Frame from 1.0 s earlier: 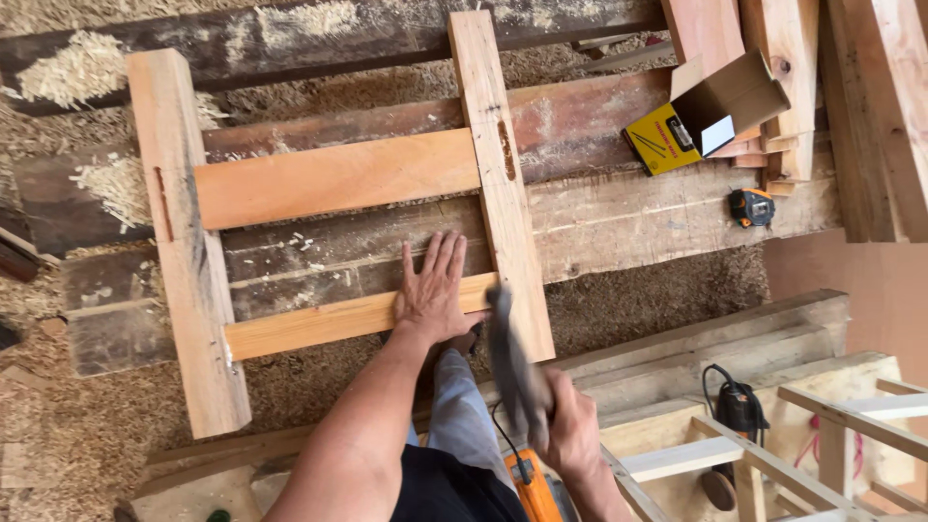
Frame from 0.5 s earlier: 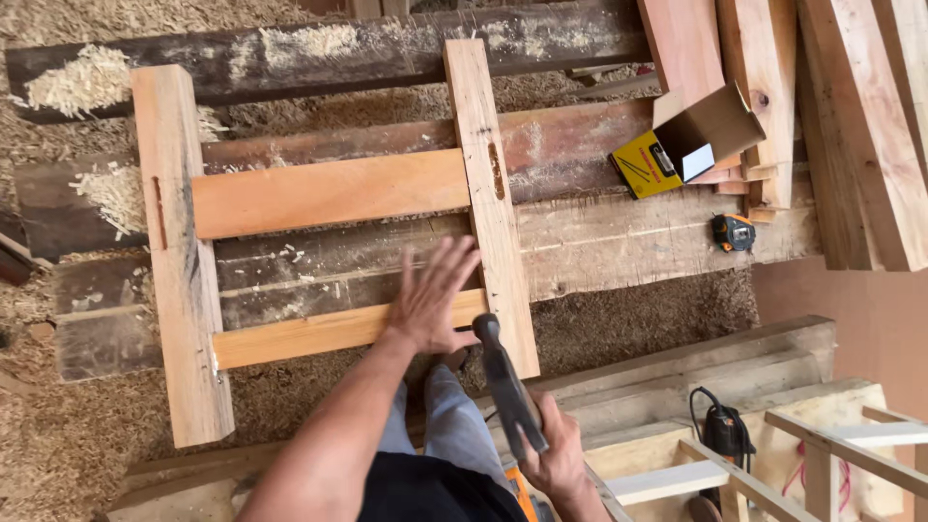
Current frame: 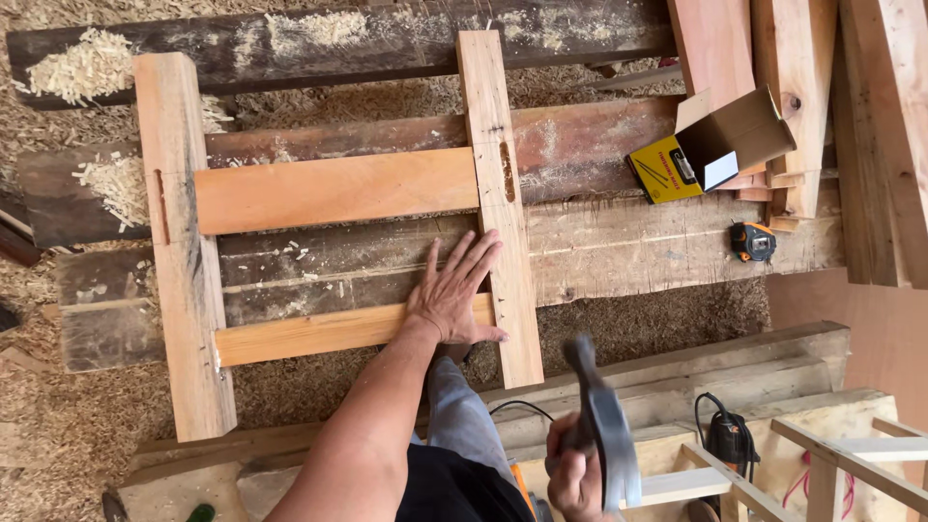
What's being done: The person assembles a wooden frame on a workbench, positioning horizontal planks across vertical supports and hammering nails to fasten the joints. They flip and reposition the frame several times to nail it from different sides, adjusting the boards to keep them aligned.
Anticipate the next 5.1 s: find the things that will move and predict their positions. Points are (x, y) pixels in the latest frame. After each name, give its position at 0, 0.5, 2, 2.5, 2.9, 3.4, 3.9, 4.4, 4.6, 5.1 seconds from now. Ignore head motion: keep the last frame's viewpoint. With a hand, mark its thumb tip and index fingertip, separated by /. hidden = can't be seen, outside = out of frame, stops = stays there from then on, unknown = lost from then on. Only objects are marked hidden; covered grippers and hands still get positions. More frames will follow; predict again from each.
claw hammer: (599, 421) (549, 333) (531, 344) (561, 356) (552, 360) (535, 321) (621, 375) (540, 308) (553, 322) (535, 287)
wooden frame with two cross planks: (342, 220) (343, 218) (343, 221) (344, 220) (328, 187) (328, 182) stops
left hand: (503, 347)/(496, 244) (501, 344)/(494, 242) (505, 347)/(494, 243) (510, 363)/(496, 262) (501, 323)/(484, 217) (506, 322)/(485, 217) (504, 321)/(483, 216) (506, 315)/(484, 214) (507, 315)/(485, 215) (509, 301)/(482, 208)
right hand: (568, 441)/(554, 437) (548, 371)/(551, 370) (542, 380)/(544, 383) (554, 390)/(553, 404) (552, 396)/(560, 401) (543, 368)/(546, 359) (551, 356)/(550, 345) (545, 341)/(548, 350) (543, 345)/(546, 346) (538, 320)/(539, 330)

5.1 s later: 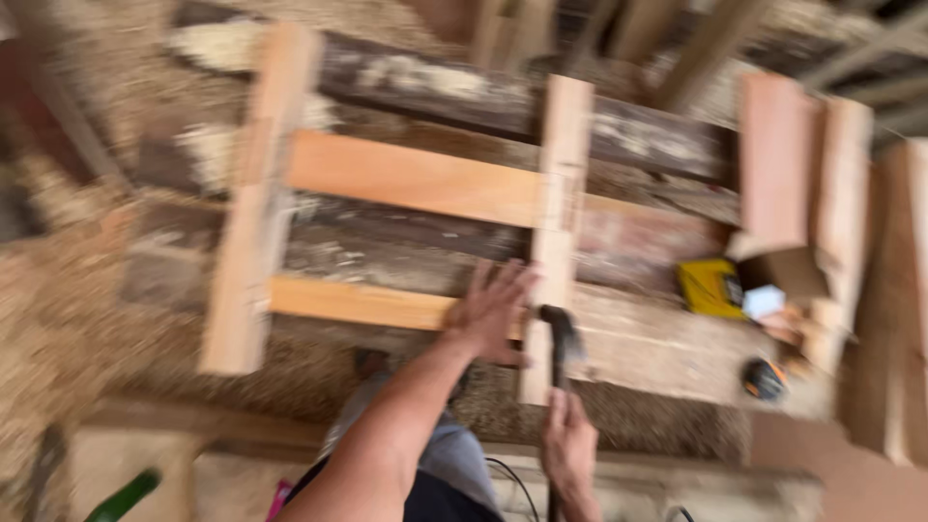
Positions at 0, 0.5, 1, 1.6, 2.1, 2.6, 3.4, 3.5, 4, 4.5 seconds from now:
claw hammer: (560, 360) (418, 294) (349, 288) (316, 264) (277, 225) (378, 260) (363, 236) (294, 271) (259, 250) (402, 226)
wooden frame with two cross planks: (409, 207) (395, 211) (392, 210) (389, 204) (389, 207) (390, 209) (387, 207) (387, 206) (388, 205) (406, 205)
left hand: (535, 366)/(533, 274) (312, 283)/(208, 276) (301, 278)/(196, 306) (310, 284)/(203, 308) (315, 279)/(203, 306) (310, 287)/(205, 318) (310, 286)/(203, 318) (310, 285)/(205, 320) (310, 281)/(206, 317) (300, 233)/(220, 229)
right hand: (556, 392)/(551, 402) (417, 337)/(419, 346) (378, 294)/(386, 277) (337, 262)/(343, 246) (304, 253)/(317, 248) (348, 282)/(357, 280) (312, 265)/(322, 261) (320, 264)/(340, 261) (291, 267)/(300, 259) (391, 269)/(399, 266)

